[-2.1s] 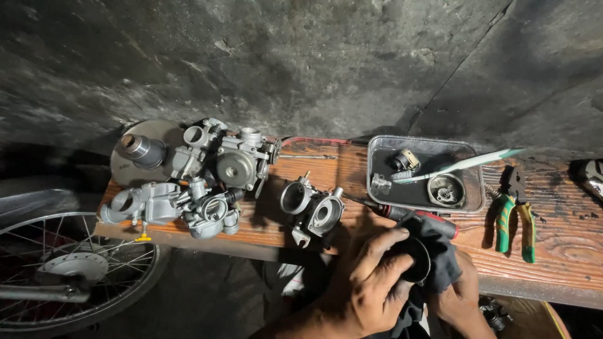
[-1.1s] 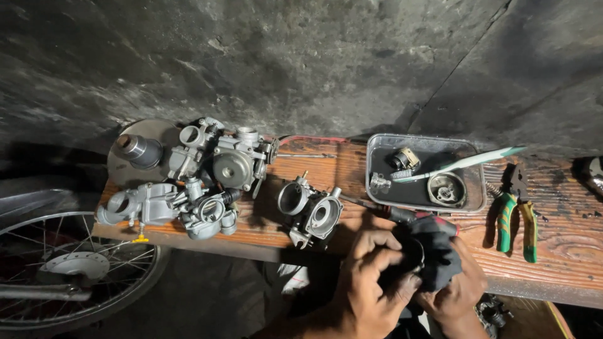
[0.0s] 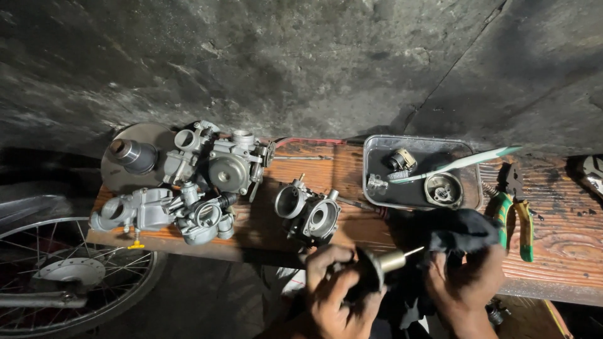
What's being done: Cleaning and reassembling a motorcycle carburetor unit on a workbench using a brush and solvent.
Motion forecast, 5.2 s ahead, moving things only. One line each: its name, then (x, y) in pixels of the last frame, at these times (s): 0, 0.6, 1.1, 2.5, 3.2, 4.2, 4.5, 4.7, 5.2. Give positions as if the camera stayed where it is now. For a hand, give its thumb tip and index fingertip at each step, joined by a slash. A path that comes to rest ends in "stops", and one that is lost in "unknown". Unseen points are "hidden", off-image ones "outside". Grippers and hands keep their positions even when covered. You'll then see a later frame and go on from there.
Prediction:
rubber diaphragm with slide and needle: (377, 266) (343, 274) (358, 267) (339, 228) (328, 223) (321, 218) stops
black cloth rag: (443, 245) (396, 264) stops
left hand: (375, 282)/(365, 279) (341, 294)/(336, 280) (346, 290)/(357, 266) (323, 255)/(290, 208) (314, 246)/(289, 205) (306, 230)/(294, 209) (306, 227)/(293, 208) (308, 229)/(293, 208) (312, 230)/(293, 208)
right hand: (438, 247)/(473, 223) (402, 271)/(398, 233) (381, 297)/(382, 254) (348, 221)/(348, 221) (336, 218)/(341, 213) (341, 216)/(344, 218) (337, 221)/(338, 225) (335, 222)/(340, 227) (333, 224)/(346, 211)

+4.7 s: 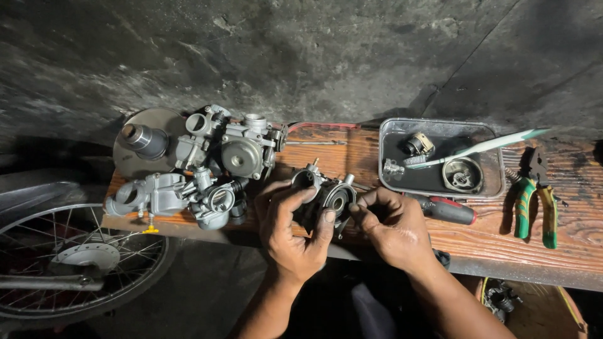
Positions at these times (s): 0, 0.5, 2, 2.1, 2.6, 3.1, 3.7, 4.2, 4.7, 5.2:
left hand: (329, 212)/(313, 192) (333, 214)/(313, 191) (340, 218)/(335, 192) (340, 219)/(335, 192) (341, 220)/(338, 192) (341, 218)/(339, 189) (342, 224)/(327, 194) (343, 223)/(316, 192) (472, 281)/(478, 270) (487, 193)/(497, 179)
right hand: (353, 207)/(358, 213) (351, 209)/(365, 196) (362, 225)/(357, 196) (362, 225)/(356, 199) (353, 226)/(352, 185) (356, 222)/(354, 182) (415, 242)/(416, 208) (475, 217)/(476, 193) (538, 134)/(540, 115) (524, 195)/(525, 179)

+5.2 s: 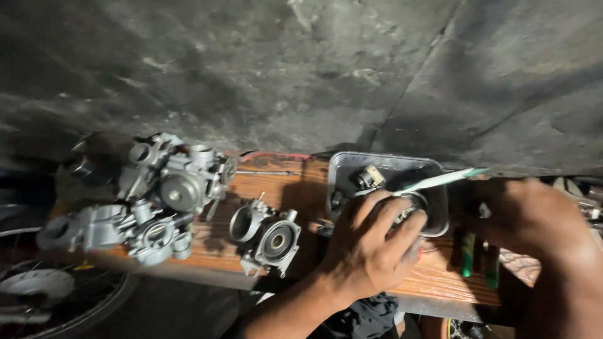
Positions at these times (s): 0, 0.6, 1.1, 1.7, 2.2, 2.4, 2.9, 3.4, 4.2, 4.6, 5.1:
green and white toothbrush: (438, 180) (438, 180) (438, 180) (437, 174) (427, 175) (428, 175) (453, 169) (462, 164) (445, 169) (450, 162) (465, 154)
round metal carburetor cap: (412, 205) (412, 205) (412, 205) (412, 205) (412, 205) (412, 205) (412, 205) (406, 203) (392, 162) (386, 157) (390, 168)
left hand: (414, 229)/(419, 217) (400, 222)/(404, 216) (403, 224)/(403, 214) (393, 204)/(398, 227) (392, 206)/(392, 212) (370, 200)/(372, 209) (389, 202)/(377, 226) (394, 204)/(403, 203) (375, 157)/(376, 158) (378, 156)/(373, 148) (407, 181)/(397, 160)
right hand: (464, 225)/(466, 208) (479, 217)/(493, 207) (451, 256)/(472, 239) (458, 190)/(447, 161) (448, 177)/(446, 164) (455, 182)/(451, 168) (478, 179)/(502, 154) (494, 152)/(506, 144) (481, 181)/(475, 173) (484, 162)/(489, 162) (493, 154)/(507, 157)

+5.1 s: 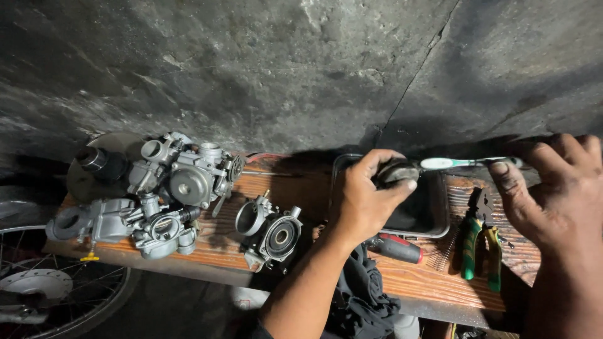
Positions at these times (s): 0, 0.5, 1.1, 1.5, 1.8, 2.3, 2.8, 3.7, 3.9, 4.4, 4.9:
green and white toothbrush: (471, 163) (439, 176) (435, 183) (468, 171) (439, 184) (477, 165) (464, 168) (437, 192) (469, 178) (437, 193) (454, 182)
round metal carburetor cap: (398, 172) (406, 183) (408, 181) (410, 182) (409, 182) (404, 172) (418, 179) (409, 169) (402, 167) (411, 175) (411, 174)
left hand: (413, 184)/(405, 163) (423, 196)/(419, 174) (422, 200)/(419, 170) (424, 191)/(419, 154) (421, 196)/(423, 174) (411, 183)/(407, 163) (419, 190)/(407, 165) (404, 172)/(395, 151) (399, 167)/(391, 154) (394, 163)/(402, 161) (399, 168)/(403, 165)
right hand: (499, 160)/(513, 164) (457, 180)/(487, 183) (448, 193)/(480, 173) (477, 164)/(500, 167) (450, 188)/(476, 178) (488, 156)/(548, 192) (476, 164)/(504, 178) (452, 198)/(482, 178) (491, 174)/(486, 178) (457, 204)/(492, 194) (464, 178)/(470, 196)

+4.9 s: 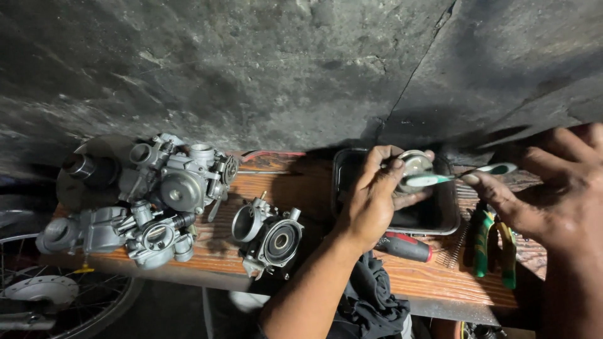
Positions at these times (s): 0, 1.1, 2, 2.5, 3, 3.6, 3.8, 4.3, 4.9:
green and white toothbrush: (460, 175) (454, 180) (482, 167) (478, 175) (491, 163) (488, 161) (464, 165) (464, 180) (481, 162)
round metal carburetor cap: (414, 169) (408, 167) (404, 168) (430, 172) (415, 171) (421, 178) (410, 169) (419, 169) (421, 184)
left hand: (400, 162)/(405, 158) (391, 159)/(393, 155) (383, 155)/(387, 147) (433, 193)/(430, 186) (419, 195)/(413, 162) (423, 193)/(429, 149) (419, 187)/(421, 142) (431, 194)/(423, 139) (415, 165)/(410, 199)
right hand: (471, 171)/(478, 191) (471, 186)/(494, 167) (503, 175)/(525, 168) (466, 184)/(495, 172) (576, 135)/(539, 148) (489, 174)/(511, 141) (483, 172)/(497, 144) (476, 180)/(476, 176) (484, 168)/(506, 136)

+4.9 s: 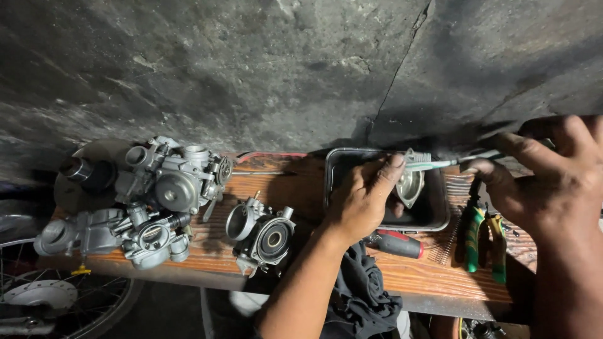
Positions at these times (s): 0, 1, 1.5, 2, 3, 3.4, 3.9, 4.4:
green and white toothbrush: (468, 158) (455, 170) (454, 173) (446, 171) (456, 161) (434, 171) (434, 169) (418, 165)
round metal carburetor cap: (408, 180) (407, 177) (415, 163) (397, 161) (396, 167) (397, 168) (385, 155) (397, 162)
left hand: (402, 162)/(399, 196) (401, 166)/(417, 150) (426, 183)/(413, 136) (418, 179)/(392, 135) (375, 151)/(404, 158) (379, 152)/(399, 149) (383, 155)/(387, 136) (412, 172)/(392, 139)
right hand: (471, 164)/(491, 132) (473, 169)/(484, 166) (475, 169)/(507, 203) (467, 174)/(494, 193) (474, 171)/(478, 143) (473, 182)/(450, 167) (460, 177)/(457, 163) (436, 187)/(442, 181)

